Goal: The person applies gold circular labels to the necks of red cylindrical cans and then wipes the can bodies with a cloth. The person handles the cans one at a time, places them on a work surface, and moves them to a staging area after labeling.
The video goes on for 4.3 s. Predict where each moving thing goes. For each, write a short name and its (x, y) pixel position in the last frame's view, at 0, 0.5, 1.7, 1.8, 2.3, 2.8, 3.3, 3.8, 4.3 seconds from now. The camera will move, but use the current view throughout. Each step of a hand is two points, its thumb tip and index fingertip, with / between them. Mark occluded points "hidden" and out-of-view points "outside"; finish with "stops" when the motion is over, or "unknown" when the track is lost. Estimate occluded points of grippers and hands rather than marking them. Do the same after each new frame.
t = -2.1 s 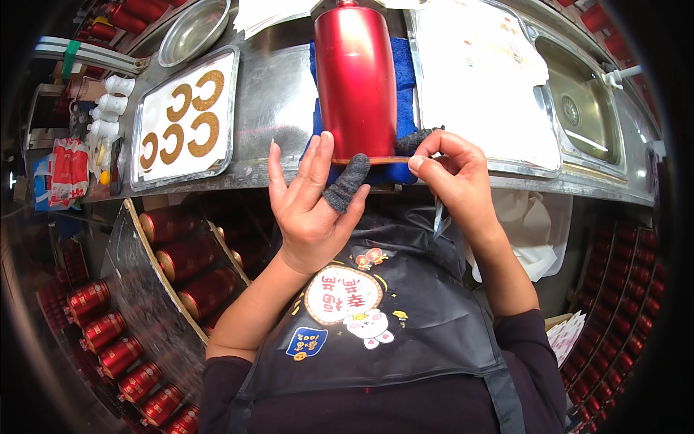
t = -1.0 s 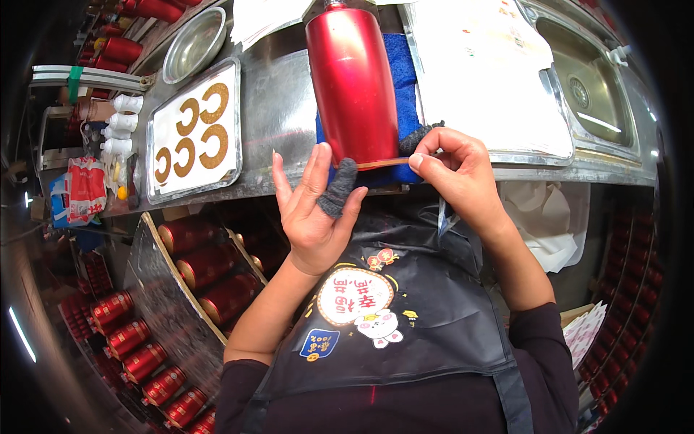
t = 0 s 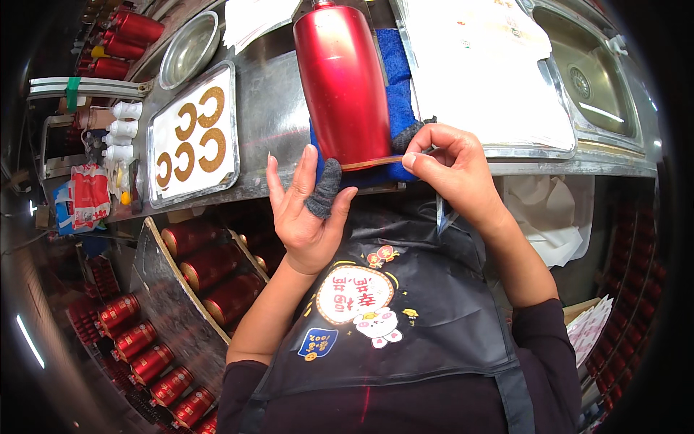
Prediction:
left hand: (350, 192)/(336, 169) (372, 175)/(385, 154) (349, 164)/(332, 125) (343, 173)/(325, 141) (352, 183)/(350, 160) (371, 167)/(343, 117) (347, 186)/(333, 169) (363, 179)/(376, 157) (351, 185)/(321, 153)

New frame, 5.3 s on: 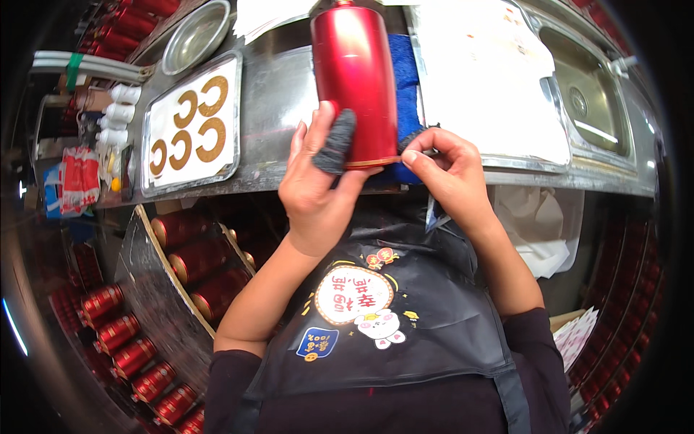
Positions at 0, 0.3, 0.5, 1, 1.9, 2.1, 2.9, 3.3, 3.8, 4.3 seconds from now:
thin gold strip: (372, 163) (365, 165) (362, 164) (354, 165) hidden hidden (370, 165) (366, 163) (361, 161) (356, 159)
blue squeegee card: (434, 215) (403, 232) (397, 228) (393, 228) (395, 228) (403, 226) (393, 229) (387, 231) (390, 228) hidden
left hand: (374, 165)/(350, 116) (342, 164)/(314, 112) (355, 165)/(338, 126) (348, 196)/(336, 168) (355, 193)/(347, 168) (356, 190)/(353, 165) (358, 186)/(335, 149) (354, 194)/(347, 169) (356, 182)/(361, 160) (357, 188)/(345, 178)
right hand: (408, 154)/(410, 158) (383, 167)/(404, 149) (372, 165)/(406, 140) (370, 162)/(402, 139) (366, 159)/(405, 132) (375, 160)/(403, 133) (363, 177)/(403, 131) (369, 162)/(399, 133) (388, 151)/(397, 129) (386, 200)/(374, 187)

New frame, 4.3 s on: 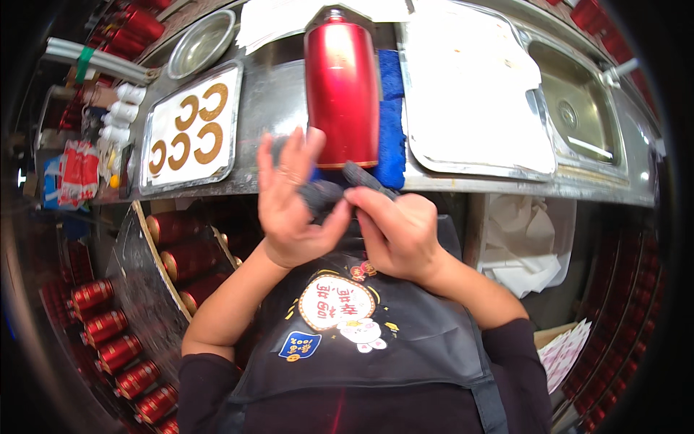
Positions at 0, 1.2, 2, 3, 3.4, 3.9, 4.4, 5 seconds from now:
red bottle: (343, 94) (351, 93) (348, 93) (353, 97) (353, 99) (353, 99) (353, 99) (368, 105)
thin gold strip: (343, 166) (354, 166) (351, 167) (356, 175) (357, 176) (357, 176) (357, 176) (363, 183)
blue squeegee card: hidden (445, 184) (393, 187) (410, 198) (502, 176) (561, 130) (548, 118) (549, 95)
clear decal with gold lettering: hidden hidden hidden hidden (516, 60) (516, 60) (515, 65) (502, 42)
left hand: (343, 195)/(331, 183) (359, 167)/(330, 102) (358, 173)/(345, 110) (362, 180)/(308, 112) (362, 200)/(299, 103) (289, 139)/(280, 98) (313, 138)/(298, 93) (365, 190)/(348, 121)
right hand: (371, 207)/(358, 193) (449, 136)/(439, 129) (400, 170)/(409, 165) (410, 174)/(418, 171) (501, 136)/(495, 137) (565, 106)/(564, 112) (536, 83)/(544, 94) (531, 38)/(528, 47)

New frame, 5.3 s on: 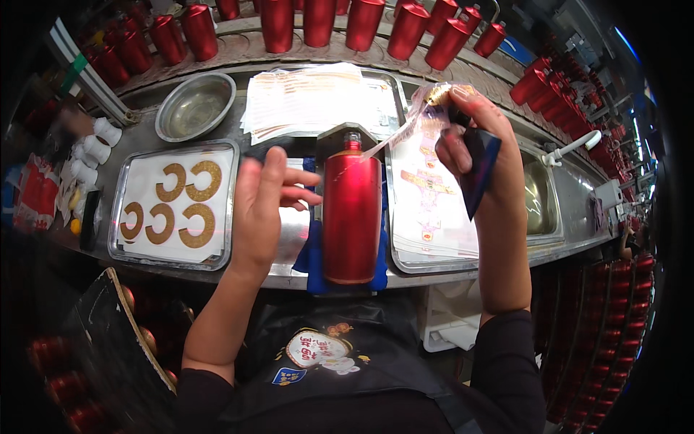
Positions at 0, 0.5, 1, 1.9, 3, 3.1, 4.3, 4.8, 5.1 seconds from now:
blue squeegee card: (479, 168) (406, 294) (395, 302) (405, 297) hidden hidden hidden hidden hidden
clear decal with gold lettering: (412, 122) (365, 222) (361, 232) (358, 217) (357, 220) stops
left hand: (280, 147)/(299, 169) (322, 248)/(304, 216) (359, 184)/(318, 149) (332, 237)/(306, 192) (340, 254)/(322, 185) (345, 259)/(336, 193) (335, 263)/(304, 185) (349, 264)/(347, 197) (350, 261)/(346, 191)
right hand: (457, 91)/(443, 106) (396, 236)/(388, 243) (381, 254)/(379, 256) (391, 248)/(388, 248) (388, 239)/(402, 195) (376, 241)/(389, 191) (372, 256)/(391, 183) (363, 258)/(362, 194) (361, 266)/(362, 194)

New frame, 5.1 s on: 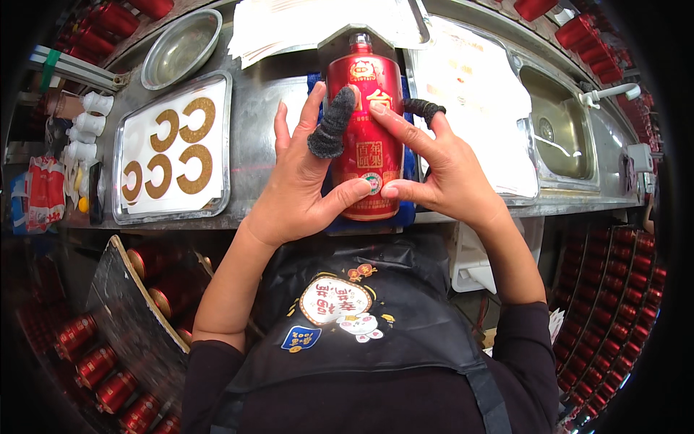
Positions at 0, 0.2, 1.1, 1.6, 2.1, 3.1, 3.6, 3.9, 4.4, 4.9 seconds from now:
left hand: (369, 191)/(357, 103) (367, 192)/(348, 100) (375, 189)/(354, 101) (378, 186)/(358, 94) (349, 170)/(327, 92) (357, 187)/(325, 101) (359, 185)/(326, 99) (360, 191)/(327, 103) (367, 229)/(326, 114) (359, 190)/(325, 101)
right hand: (383, 197)/(379, 107) (383, 200)/(381, 108) (371, 168)/(373, 89) (379, 177)/(378, 102) (388, 188)/(388, 112) (394, 191)/(392, 116) (385, 198)/(388, 118) (383, 192)/(381, 113) (390, 197)/(391, 114) (385, 200)/(392, 115)

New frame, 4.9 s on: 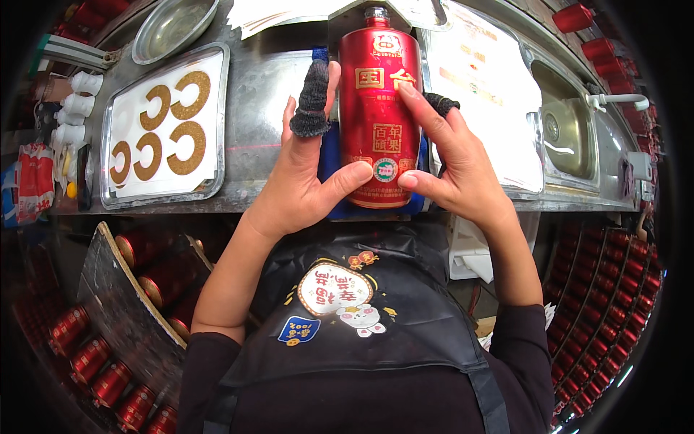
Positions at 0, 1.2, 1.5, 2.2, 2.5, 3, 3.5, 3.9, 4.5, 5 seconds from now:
red bottle: (381, 114) (384, 116) (382, 116) (380, 114) (379, 115) (380, 114) (384, 114) (386, 131) (387, 118) (384, 116)
blue squeegee card: hidden hidden hidden hidden hidden hidden (398, 162) (411, 110) (426, 39) (372, 240)
clear decal with gold lettering: (386, 122) (386, 129) (386, 128) (386, 123) (384, 122) (382, 121) (389, 120) (397, 137) (394, 130) (389, 123)
left hand: (368, 174)/(336, 75) (385, 169)/(379, 78) (385, 172)/(377, 78) (368, 174)/(356, 82) (370, 182)/(357, 84) (370, 190)/(355, 87) (376, 204)/(334, 87) (382, 207)/(342, 87) (377, 208)/(333, 83) (321, 166)/(292, 87)
right hand: (394, 186)/(405, 96) (393, 166)/(396, 81) (390, 162)/(389, 77) (404, 174)/(403, 100) (401, 188)/(404, 106) (430, 152)/(430, 92) (408, 158)/(405, 129) (369, 63)/(339, 42) (434, 52)/(433, 21) (388, 231)/(366, 235)

